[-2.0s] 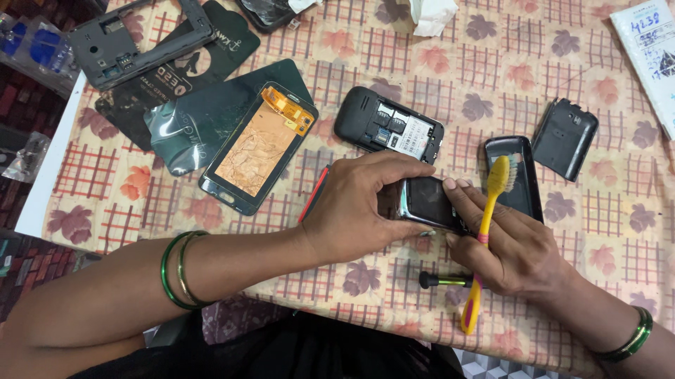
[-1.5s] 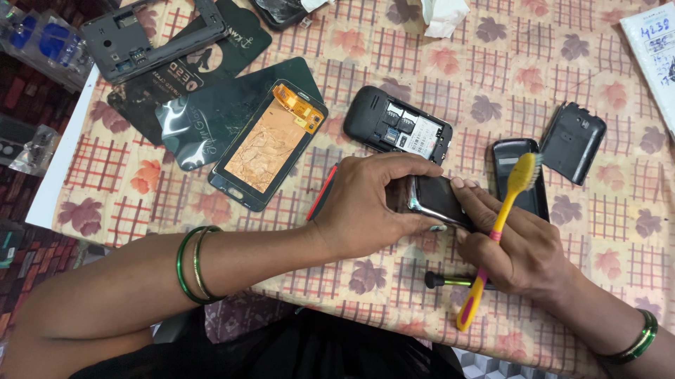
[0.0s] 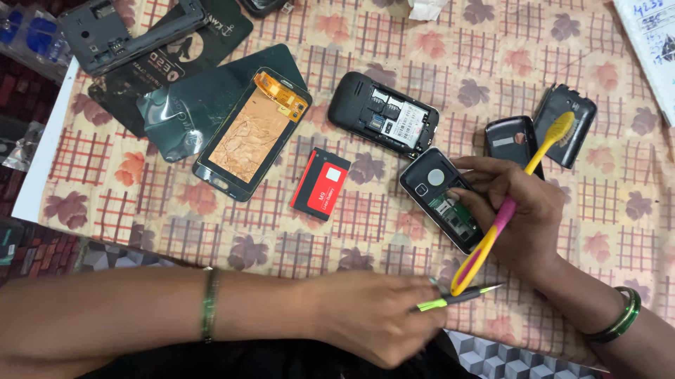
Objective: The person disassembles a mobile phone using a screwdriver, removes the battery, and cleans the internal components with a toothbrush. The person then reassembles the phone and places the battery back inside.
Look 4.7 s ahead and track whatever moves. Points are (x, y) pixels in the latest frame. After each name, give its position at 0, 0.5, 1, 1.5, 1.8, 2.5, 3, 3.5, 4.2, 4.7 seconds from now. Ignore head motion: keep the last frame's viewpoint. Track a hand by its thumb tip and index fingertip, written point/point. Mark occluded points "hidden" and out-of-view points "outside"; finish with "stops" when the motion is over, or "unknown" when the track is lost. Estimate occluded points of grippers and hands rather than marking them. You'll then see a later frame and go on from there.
yellow and pink toothbrush: (507, 208) (551, 248) (560, 287) (486, 245) (495, 233) (565, 241) (551, 258) (537, 245) (547, 191) (535, 205)
black phone with silver trim and green circuit board: (443, 200) (464, 211) (462, 229) (432, 219) (442, 211) (440, 215) (430, 201) (428, 190) (434, 205) (428, 216)
black and green screwdriver: (448, 300) (408, 203) (416, 189) (421, 186) stops
left hand: (410, 336)/(423, 311) (363, 244)/(368, 226) (414, 201)/(415, 199) (425, 232)/(424, 186) (422, 242)/(423, 172) (427, 204)/(413, 185) (419, 186)/(412, 180) (405, 176)/(395, 161) (400, 203)/(396, 172) (422, 217)/(427, 192)
right hand: (458, 187)/(498, 203) (460, 219)/(502, 244) (478, 280)/(490, 280) (426, 255)/(466, 253) (429, 255)/(479, 241) (549, 216)/(533, 194) (505, 231)/(514, 224) (493, 233)/(500, 230) (520, 197)/(514, 186) (528, 219)/(503, 207)

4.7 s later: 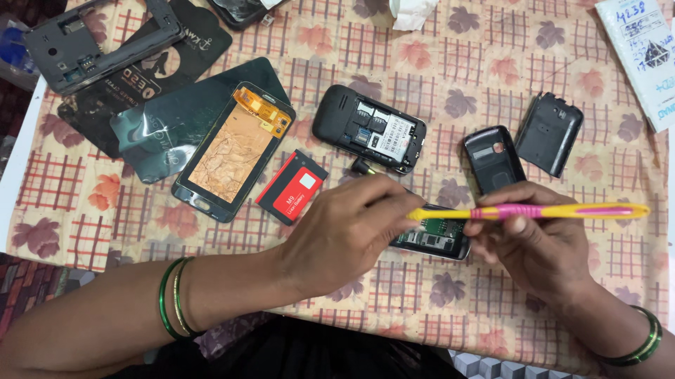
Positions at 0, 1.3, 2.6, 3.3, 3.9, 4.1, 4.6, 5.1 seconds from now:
yellow and pink toothbrush: (525, 212) (537, 212) (523, 256) (520, 257) (516, 260) (512, 241) (509, 237) (502, 229)
black phone with silver trim and green circuit board: (420, 228) (418, 236) (417, 238) (417, 239) (415, 241) (415, 240) (416, 242) (416, 245)
left hand: (415, 229)/(419, 204) (388, 267)/(395, 218) (385, 270)/(396, 215) (384, 271)/(397, 215) (383, 272)/(395, 214) (377, 274)/(395, 216) (367, 267)/(389, 212) (364, 260)/(388, 212)
right hand: (519, 226)/(494, 214) (518, 217)/(517, 213) (471, 277)/(448, 247) (470, 274)/(449, 245) (465, 280)/(450, 240) (472, 264)/(458, 216) (477, 236)/(460, 215) (469, 232)/(467, 225)

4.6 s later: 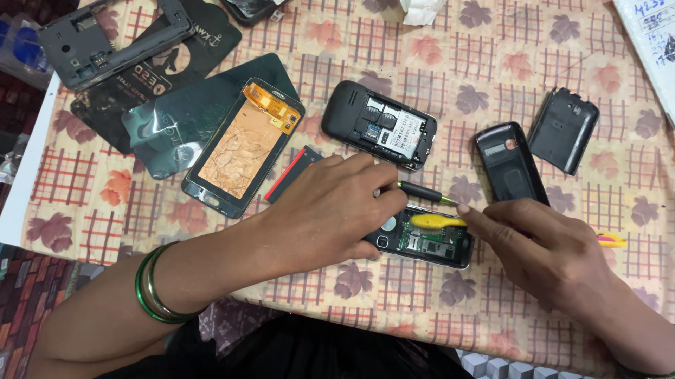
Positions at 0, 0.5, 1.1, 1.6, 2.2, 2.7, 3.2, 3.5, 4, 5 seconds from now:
yellow and pink toothbrush: (517, 231) (510, 223) (496, 233) (503, 228) (521, 257) (518, 247) (519, 247) (516, 235) (520, 246) (484, 250)
right hand: (484, 230)/(466, 208) (475, 225)/(473, 218) (458, 243)/(467, 245) (462, 230)/(466, 231) (483, 264)/(480, 259) (486, 260)/(482, 257) (486, 256)/(489, 252) (491, 248)/(491, 239) (466, 245)/(470, 230) (434, 252)/(430, 227)

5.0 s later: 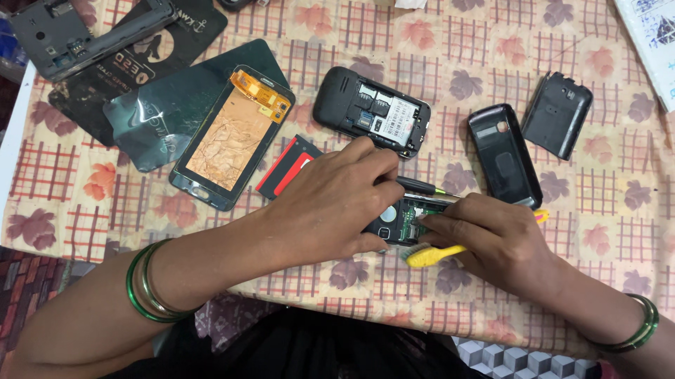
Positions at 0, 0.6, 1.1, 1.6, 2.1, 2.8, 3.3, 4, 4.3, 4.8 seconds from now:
yellow and pink toothbrush: (480, 239) (479, 241) (494, 251) (494, 249) (498, 248) (514, 230) (515, 232) (500, 222) (513, 219) (557, 229)
right hand: (430, 242)/(426, 217) (445, 236)/(426, 228) (459, 260)/(422, 237) (448, 264)/(418, 236) (453, 259)/(418, 232) (465, 228)/(444, 204) (444, 255)/(441, 216) (460, 218)/(463, 207) (456, 228)/(466, 218) (512, 243)/(509, 237)

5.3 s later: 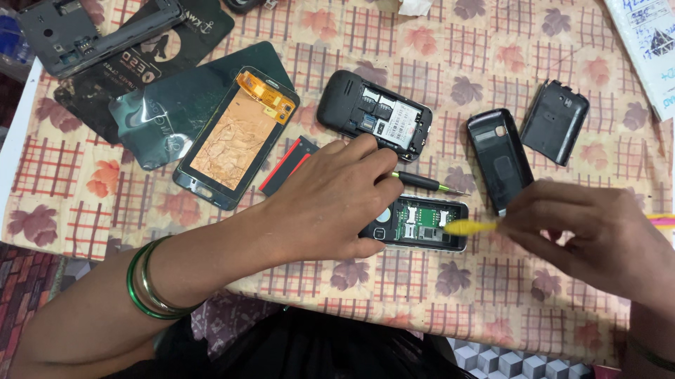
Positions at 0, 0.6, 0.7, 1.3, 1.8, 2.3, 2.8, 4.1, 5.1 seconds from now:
yellow and pink toothbrush: (554, 224) (544, 208) (543, 209) (527, 229) (574, 178) (485, 225) (486, 223) (493, 256) (503, 228)
red and black phone battery: (291, 168) (291, 168) (291, 168) (291, 168) (291, 168) (291, 168) (304, 173) (422, 194) (417, 186)
left hand: (373, 247)/(386, 190) (377, 245)/(361, 203) (378, 243)/(364, 201) (375, 244)/(365, 198) (371, 178)/(355, 139) (322, 183)/(284, 138) (307, 184)/(283, 146) (403, 210)/(450, 174) (409, 189)/(414, 148)
right hand: (512, 236)/(512, 228) (518, 203)/(515, 191) (520, 205)/(513, 193) (496, 242)/(491, 243) (568, 151)/(568, 149) (466, 205)/(474, 194) (462, 199)/(469, 184) (460, 239)/(461, 231) (491, 218)/(481, 199)

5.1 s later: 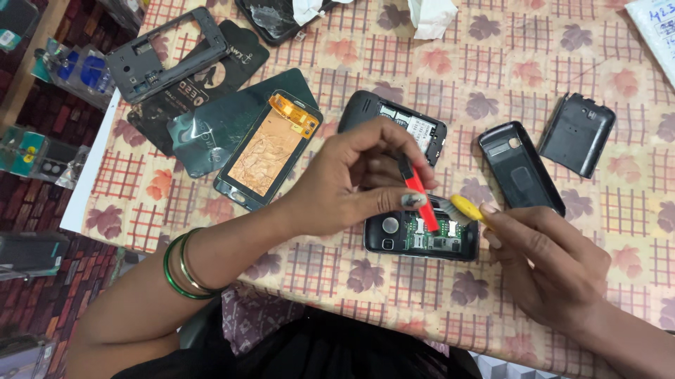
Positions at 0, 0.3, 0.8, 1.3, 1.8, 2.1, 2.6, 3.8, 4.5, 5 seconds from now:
yellow and pink toothbrush: (522, 242) (515, 244) (489, 249) (518, 223) (505, 245) (514, 236) (519, 224) (537, 215) (511, 222) (530, 211)
black and green screwdriver: (430, 199) (430, 199) (430, 199) (430, 199) (430, 199) (430, 199) (430, 199) (434, 183) (430, 192) (426, 200)
red and black phone battery: (419, 195) (408, 194) (408, 209) (406, 211) (407, 214) (409, 211) (406, 202) (415, 192) (404, 176) (418, 160)
left hand: (415, 199)/(419, 162) (410, 184)/(402, 175) (408, 184)/(413, 175) (406, 185)/(417, 171) (406, 189)/(424, 175) (409, 187)/(424, 168) (407, 173)/(433, 153) (405, 191)/(415, 179) (402, 177)/(408, 163) (398, 162)/(399, 143)
right hand: (512, 233)/(496, 213) (493, 232)/(489, 209) (467, 249)/(447, 236) (498, 213)/(486, 199) (467, 258)/(447, 252) (458, 256)/(446, 252) (473, 243)/(467, 228) (518, 201)/(508, 177) (516, 218)/(485, 194) (528, 204)/(518, 179)

